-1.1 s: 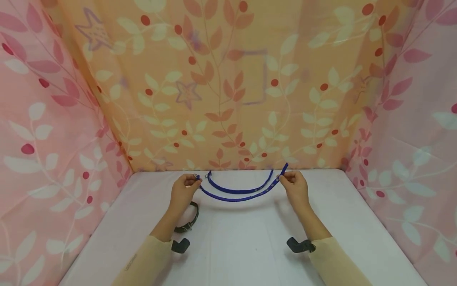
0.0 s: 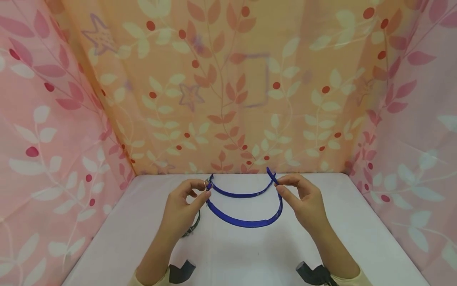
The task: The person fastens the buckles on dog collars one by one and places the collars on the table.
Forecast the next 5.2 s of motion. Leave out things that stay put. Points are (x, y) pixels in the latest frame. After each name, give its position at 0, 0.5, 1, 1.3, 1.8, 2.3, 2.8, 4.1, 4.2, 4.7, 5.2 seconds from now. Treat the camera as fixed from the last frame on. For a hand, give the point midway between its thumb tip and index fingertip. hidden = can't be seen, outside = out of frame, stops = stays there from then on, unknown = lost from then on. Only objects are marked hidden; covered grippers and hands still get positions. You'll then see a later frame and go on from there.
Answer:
left hand: (208, 190) (212, 199) (227, 206) (229, 205) (234, 211) (237, 216) (238, 217) (232, 210) (229, 208) (232, 210) (240, 211)
right hand: (278, 186) (272, 204) (262, 210) (259, 212) (254, 216) (251, 219) (247, 218) (249, 220) (249, 220) (244, 223) (255, 212)

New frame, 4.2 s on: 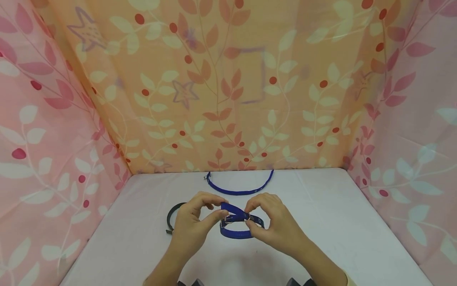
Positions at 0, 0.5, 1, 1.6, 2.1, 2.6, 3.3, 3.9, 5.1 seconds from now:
left hand: (225, 208) (229, 210) (236, 211) (238, 214) (243, 217) (240, 215) (240, 217) (241, 218) (236, 214)
right hand: (246, 219) (241, 223) (251, 212) (251, 210) (249, 212) (254, 212) (254, 218) (251, 220) (246, 218)

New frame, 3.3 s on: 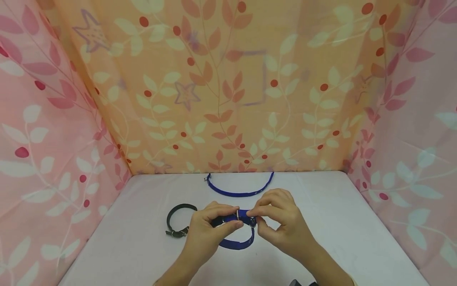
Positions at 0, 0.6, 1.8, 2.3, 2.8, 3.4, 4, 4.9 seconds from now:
blue dog collar with metal buckle: (237, 228) (236, 228) (238, 224) (242, 222) (241, 221) (242, 218) (239, 220) (242, 225)
left hand: (240, 217) (240, 218) (236, 214) (230, 210) (218, 201) (239, 214) (238, 213) (246, 223)

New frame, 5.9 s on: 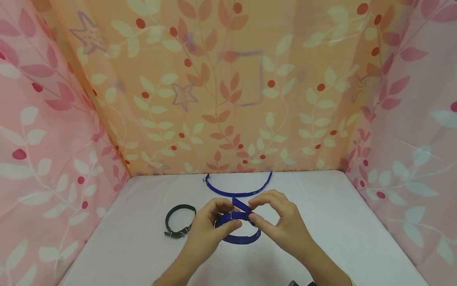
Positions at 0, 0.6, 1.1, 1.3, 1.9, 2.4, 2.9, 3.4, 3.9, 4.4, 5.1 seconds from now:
blue dog collar with metal buckle: (239, 224) (240, 228) (238, 227) (235, 227) (232, 228) (231, 227) (232, 227) (233, 223) (233, 214) (235, 209) (238, 207)
left hand: (237, 215) (240, 221) (239, 219) (238, 217) (236, 216) (238, 218) (240, 221) (236, 216) (224, 205) stops
right hand: (249, 212) (249, 214) (250, 212) (251, 211) (251, 218) (248, 222) (247, 225) (247, 216) (247, 215) (251, 215) (256, 210)

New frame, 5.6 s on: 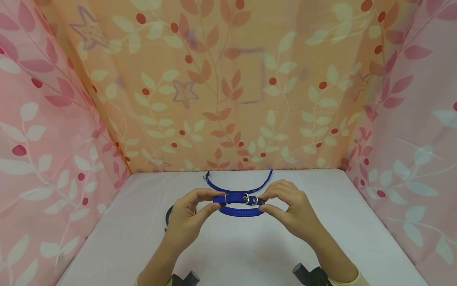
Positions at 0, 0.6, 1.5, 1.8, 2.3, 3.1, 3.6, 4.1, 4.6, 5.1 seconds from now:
left hand: (218, 201) (217, 201) (225, 203) (226, 205) (225, 205) (223, 199) (224, 200) (222, 203) (223, 207) (225, 207)
right hand: (259, 206) (260, 205) (262, 206) (262, 213) (261, 203) (260, 196) (257, 195) (251, 200) (250, 203) (251, 206)

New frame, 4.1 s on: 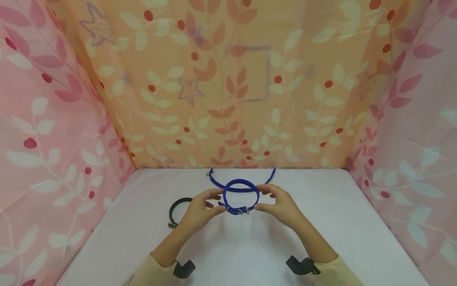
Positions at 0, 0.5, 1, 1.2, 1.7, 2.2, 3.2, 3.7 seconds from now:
blue dog collar with metal buckle: (241, 198) (241, 201) (242, 203) (243, 204) (242, 210) stops
left hand: (225, 200) (226, 204) (228, 205) (228, 206) (228, 213) (228, 214) (227, 209) (217, 180)
right hand: (254, 198) (253, 201) (254, 204) (254, 206) (253, 211) (253, 213) (257, 204) (270, 174)

